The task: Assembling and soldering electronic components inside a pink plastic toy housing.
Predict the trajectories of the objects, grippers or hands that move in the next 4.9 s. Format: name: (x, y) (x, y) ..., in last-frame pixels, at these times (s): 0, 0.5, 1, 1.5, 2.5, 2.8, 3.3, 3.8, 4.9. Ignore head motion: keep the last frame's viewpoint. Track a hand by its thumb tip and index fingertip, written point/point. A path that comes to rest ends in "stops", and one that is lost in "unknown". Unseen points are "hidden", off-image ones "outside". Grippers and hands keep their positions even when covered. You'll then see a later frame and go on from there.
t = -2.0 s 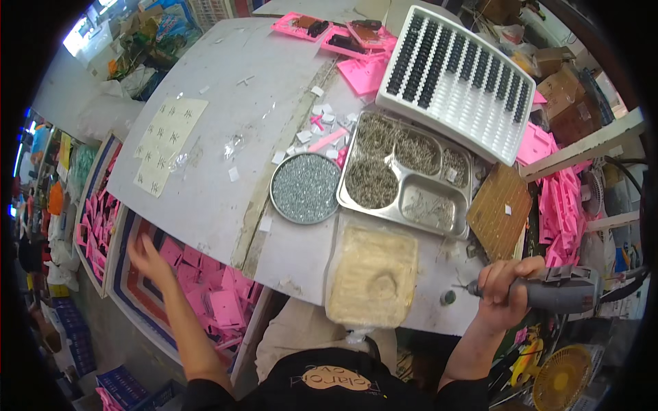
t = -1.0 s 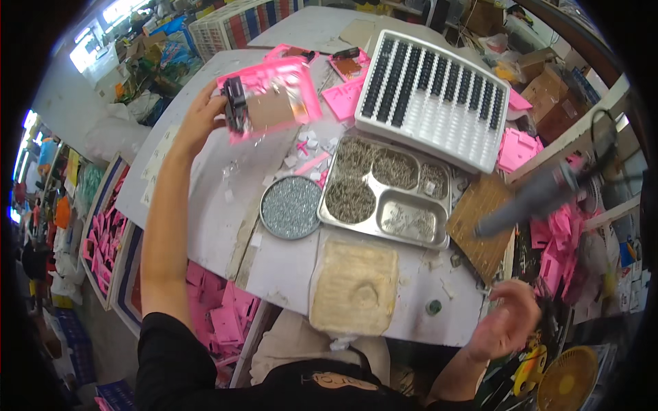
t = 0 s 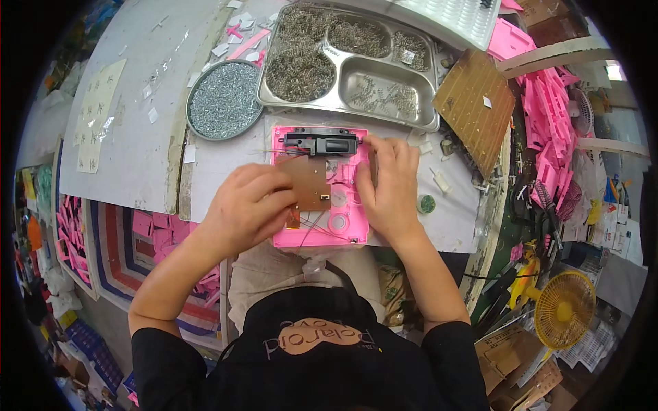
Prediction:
small white plastic plunger: (441, 182) (441, 182) (441, 182) (441, 182) (441, 182) (441, 182) (441, 182) (441, 182) (457, 189)
left hand: (285, 212)/(293, 198) (297, 268)/(308, 261) (288, 289)/(294, 277) (281, 256)/(288, 246) (280, 253)/(282, 244) (280, 244)/(286, 234) (281, 243)/(287, 234) (276, 247)/(282, 234) (342, 166)/(353, 156)
right hand: (363, 166)/(368, 136) (323, 239)/(314, 219) (291, 257)/(289, 239) (329, 211)/(338, 200) (586, 90)/(583, 86) (356, 219)/(353, 209) (349, 230)/(350, 218) (367, 226)/(367, 211) (452, 196)/(460, 190)

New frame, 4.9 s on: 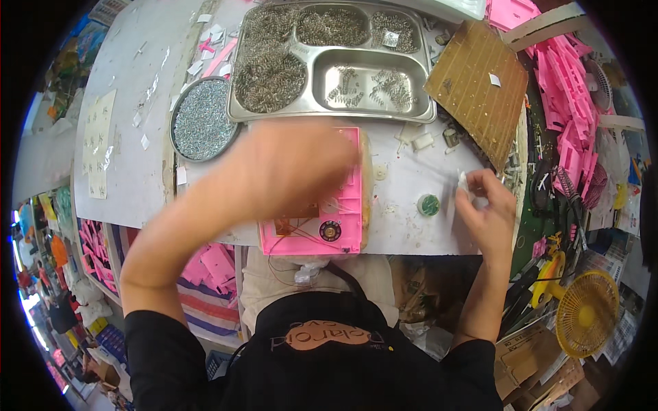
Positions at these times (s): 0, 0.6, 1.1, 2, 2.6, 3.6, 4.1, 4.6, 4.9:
small white plastic plunger: (464, 185) (351, 272) (387, 248) (362, 264) (392, 251) (345, 209) (331, 206) (338, 206) (338, 206)
left hand: (323, 174)/(333, 162) (313, 267)/(329, 259) (341, 215)/(350, 211) (304, 241)/(313, 231) (343, 244)/(352, 220) (303, 189)/(306, 188) (313, 199)/(312, 190) (307, 213)/(316, 206) (309, 208)/(319, 202)
right hand: (459, 191)/(469, 183) (357, 278)/(350, 259) (380, 264)/(383, 234) (364, 272)/(363, 251) (387, 275)/(386, 247) (363, 221)/(358, 203) (343, 218)/(337, 198) (482, 179)/(490, 177) (483, 176)/(490, 174)

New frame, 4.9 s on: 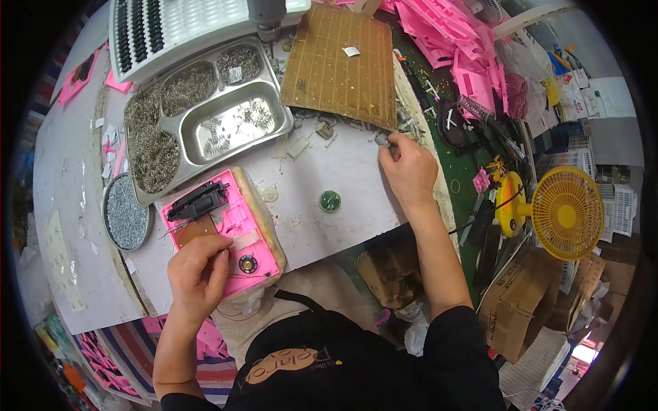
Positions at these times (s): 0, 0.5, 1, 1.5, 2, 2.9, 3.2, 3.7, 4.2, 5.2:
small silver motor: (385, 140) (347, 207) (376, 197) (375, 198) (366, 198) (322, 220) (284, 257) (276, 271) (268, 274) (243, 213)
left hand: (224, 251)/(227, 243) (333, 203)/(330, 202) (285, 86)/(279, 83) (288, 90)/(283, 87) (286, 82)/(282, 79) (279, 278)/(276, 265) (278, 280)/(266, 262) (267, 277)/(256, 272) (261, 282)/(248, 277) (186, 237)/(173, 228)
right hand: (383, 147)/(390, 142) (347, 223)/(356, 194) (365, 213)/(371, 182) (363, 215)/(368, 184) (358, 212)/(359, 184) (323, 239)/(310, 206) (289, 276)/(269, 245) (288, 279)/(272, 266) (288, 281)/(268, 271) (250, 222)/(243, 203)

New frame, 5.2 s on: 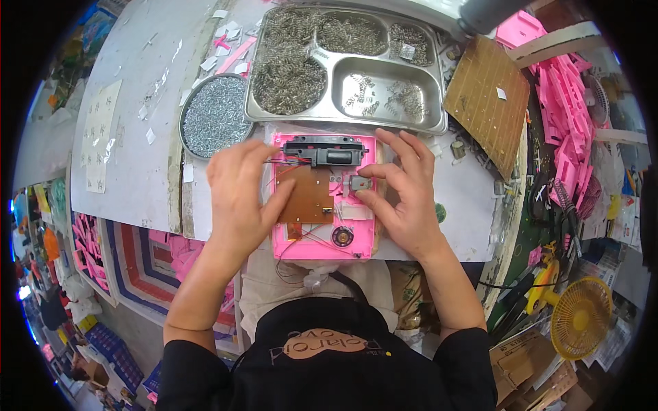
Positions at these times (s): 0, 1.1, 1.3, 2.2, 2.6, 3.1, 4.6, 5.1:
black soldering iron: hidden hidden hidden hidden hidden hidden (562, 285) (441, 261)
left hand: (286, 176)/(278, 159) (311, 219)/(308, 215) (304, 217)/(301, 212) (284, 210)/(280, 207) (284, 205)/(277, 200) (340, 181)/(346, 163) (332, 193)/(337, 182) (343, 195)/(344, 186)
right hand: (360, 195)/(366, 175) (313, 174)/(310, 160) (315, 174)/(310, 161) (289, 169)/(288, 153) (307, 180)/(302, 167) (357, 180)/(361, 170) (568, 298)/(568, 282) (423, 261)/(442, 246)

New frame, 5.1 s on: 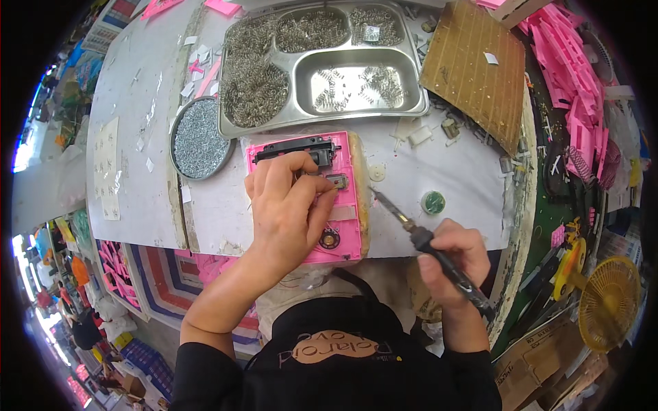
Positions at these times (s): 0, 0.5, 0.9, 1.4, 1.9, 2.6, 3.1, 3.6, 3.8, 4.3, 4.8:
black soldering iron: (437, 257) (414, 252) (409, 250) (402, 257) (403, 256) (413, 253) (412, 243) (409, 241) (407, 240) (413, 243) (424, 242)
right hand: (417, 258)/(436, 239) (395, 256)/(406, 237) (391, 251)/(401, 234) (387, 253)/(389, 244) (392, 259)/(383, 251) (399, 249)/(398, 246) (395, 239)/(394, 231) (393, 237)/(391, 229) (391, 237)/(388, 229) (397, 238)/(397, 230) (407, 237)/(410, 229)

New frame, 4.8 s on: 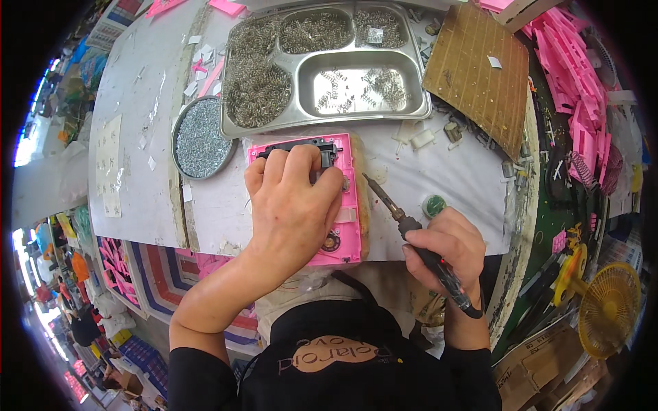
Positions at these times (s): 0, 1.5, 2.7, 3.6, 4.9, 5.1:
black soldering iron: (424, 247) (435, 246) (314, 152) (311, 167) (373, 233) (375, 233)
left hand: (334, 189)/(332, 185) (284, 194)/(273, 165) (290, 181)/(295, 176) (289, 179)/(291, 182) (295, 180)/(287, 179) (294, 180)/(287, 179)
right hand: (406, 240)/(410, 233) (416, 240)/(423, 230) (304, 171)/(287, 129) (311, 186)/(286, 159) (364, 230)/(348, 222) (365, 228)/(346, 221)

